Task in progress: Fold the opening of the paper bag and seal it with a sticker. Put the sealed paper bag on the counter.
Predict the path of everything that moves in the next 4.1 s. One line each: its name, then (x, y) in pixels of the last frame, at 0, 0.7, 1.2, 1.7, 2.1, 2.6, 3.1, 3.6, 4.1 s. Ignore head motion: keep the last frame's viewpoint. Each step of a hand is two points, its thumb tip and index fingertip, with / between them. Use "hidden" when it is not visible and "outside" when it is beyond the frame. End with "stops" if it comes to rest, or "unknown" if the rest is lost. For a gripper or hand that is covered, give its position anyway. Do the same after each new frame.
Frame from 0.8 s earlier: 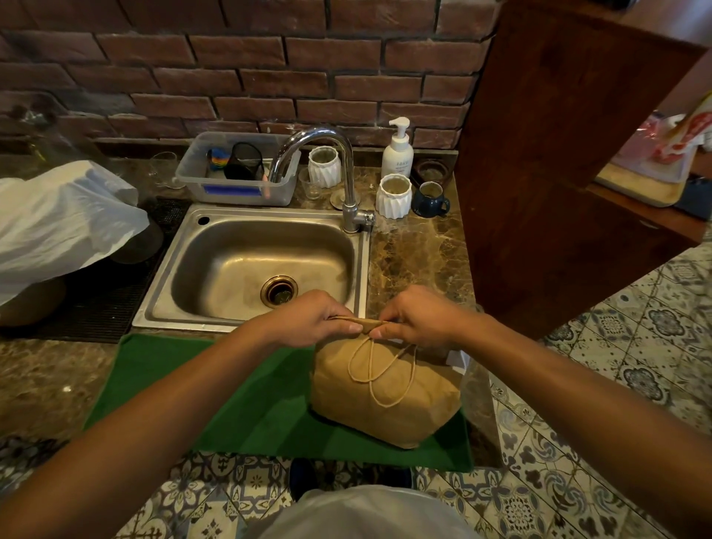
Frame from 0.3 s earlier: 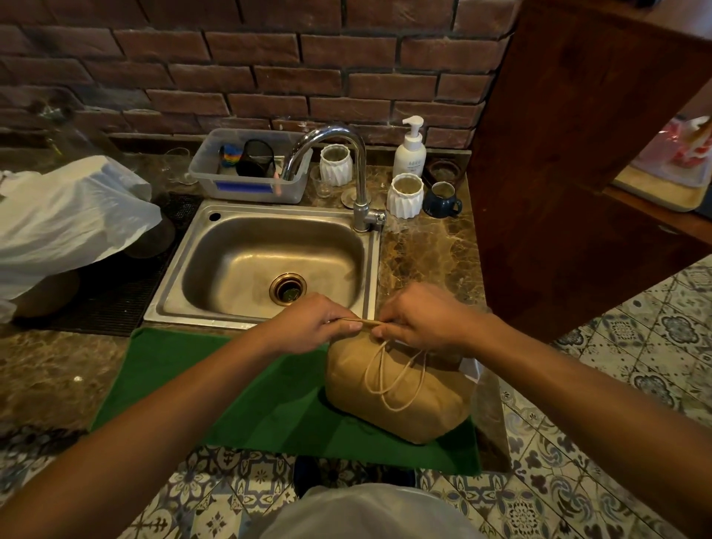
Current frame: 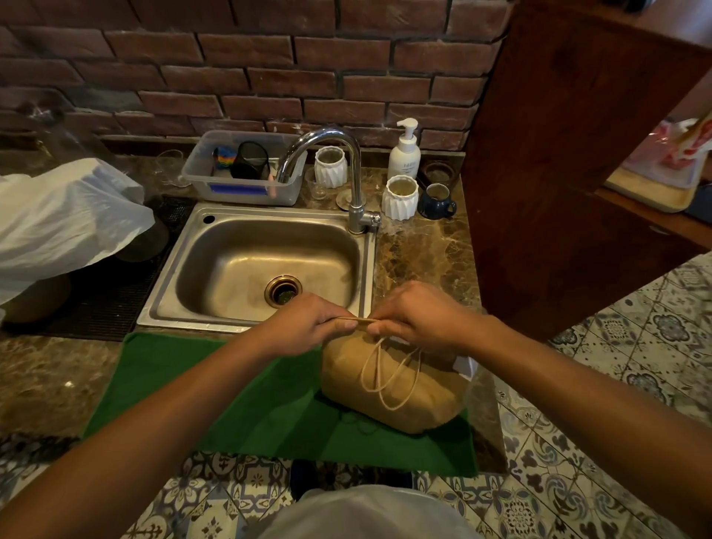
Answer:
brown paper bag: (394, 378) (393, 357) (391, 348) (404, 356) (534, 450) outside hidden hidden hidden
left hand: (357, 321)/(348, 336) (347, 308)/(348, 326) (344, 307)/(352, 290) (343, 307)/(348, 305) (516, 328)/(518, 320) outside unknown
right hand: (367, 326)/(368, 325) (440, 319)/(444, 320) (454, 312)/(454, 297) (476, 320)/(472, 317) (709, 487)/outside unknown

